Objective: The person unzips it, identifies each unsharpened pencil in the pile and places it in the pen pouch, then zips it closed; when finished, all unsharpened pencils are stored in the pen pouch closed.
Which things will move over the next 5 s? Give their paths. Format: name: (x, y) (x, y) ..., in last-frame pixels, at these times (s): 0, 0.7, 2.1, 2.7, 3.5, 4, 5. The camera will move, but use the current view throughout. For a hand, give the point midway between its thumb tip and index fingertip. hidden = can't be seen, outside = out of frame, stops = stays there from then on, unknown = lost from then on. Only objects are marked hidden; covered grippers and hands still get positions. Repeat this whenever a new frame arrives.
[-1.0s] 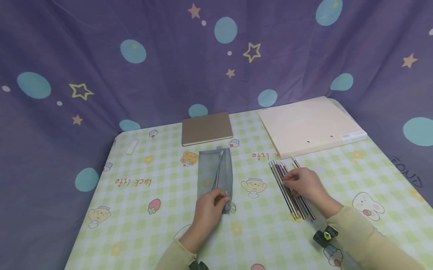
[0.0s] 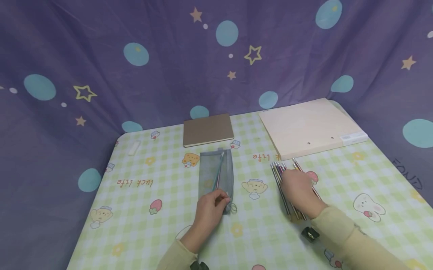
yellow striped unsharpened pencil: (283, 191) (281, 184) (258, 180) (237, 184) (231, 183) (227, 185) (223, 184)
right hand: (283, 184) (280, 187) (254, 174) (231, 179) (225, 176) (224, 186) (224, 189)

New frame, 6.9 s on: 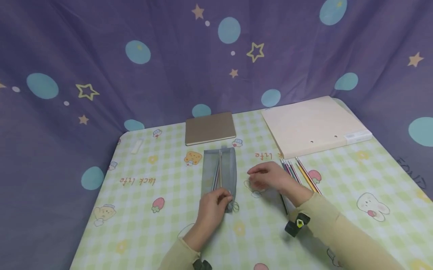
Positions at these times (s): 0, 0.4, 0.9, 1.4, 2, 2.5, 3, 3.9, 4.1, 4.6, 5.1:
red striped unsharpened pencil: hidden hidden (305, 193) (305, 193) (305, 191) (304, 190) (296, 181) (257, 182) (249, 185) (236, 183) (233, 180)
right hand: (245, 174) (273, 172) (289, 180) (295, 181) (295, 184) (294, 184) (287, 174) (251, 172) (242, 174) (229, 173) (228, 168)

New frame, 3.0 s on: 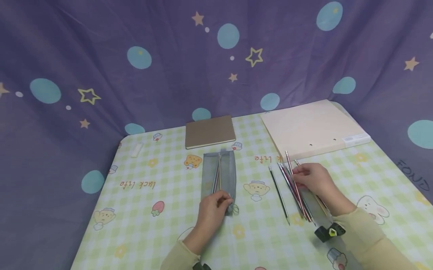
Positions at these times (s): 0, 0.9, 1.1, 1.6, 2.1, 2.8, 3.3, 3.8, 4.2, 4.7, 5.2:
red striped unsharpened pencil: (295, 184) (256, 184) (248, 187) (235, 185) (232, 183) (230, 183) (230, 184) (229, 185) (228, 183) (228, 181) (225, 182)
right hand: (287, 176) (250, 175) (242, 177) (228, 175) (227, 171) (226, 174) (224, 177) (223, 178) (225, 186) (227, 185) (224, 181)

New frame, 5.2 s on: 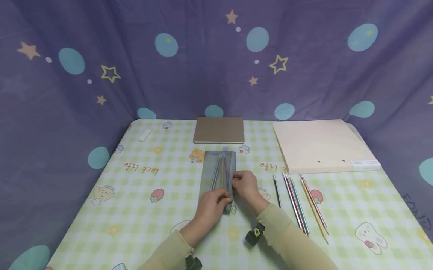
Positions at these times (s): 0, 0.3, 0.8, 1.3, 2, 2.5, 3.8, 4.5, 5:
right hand: (226, 180) (227, 185) (226, 193) (225, 188) (227, 189) (229, 190) (287, 193) (291, 194) (292, 197)

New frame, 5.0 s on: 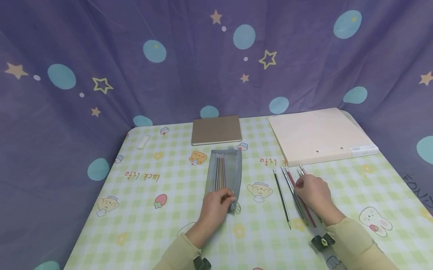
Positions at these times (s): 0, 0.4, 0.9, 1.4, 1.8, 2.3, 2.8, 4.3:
red striped unsharpened pencil: (301, 197) (298, 193) (284, 188) (262, 185) (249, 185) (242, 183) (239, 182) (233, 183)
right hand: (293, 190) (291, 186) (277, 179) (257, 175) (244, 175) (237, 174) (234, 170) (233, 194)

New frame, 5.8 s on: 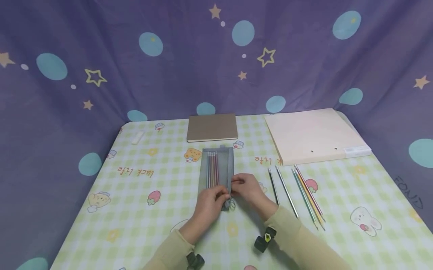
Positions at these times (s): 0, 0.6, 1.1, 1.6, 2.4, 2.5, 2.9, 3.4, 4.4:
gray mesh pen pouch: (216, 178) (216, 178) (216, 178) (216, 178) (223, 178) (224, 178) (226, 180) (225, 182) (228, 179)
left hand: (225, 196) (225, 196) (225, 195) (225, 196) (227, 203) (226, 203) (226, 208) (220, 215) (194, 195)
right hand: (225, 185) (225, 186) (225, 186) (229, 189) (243, 172) (244, 170) (246, 162) (249, 164) (255, 188)

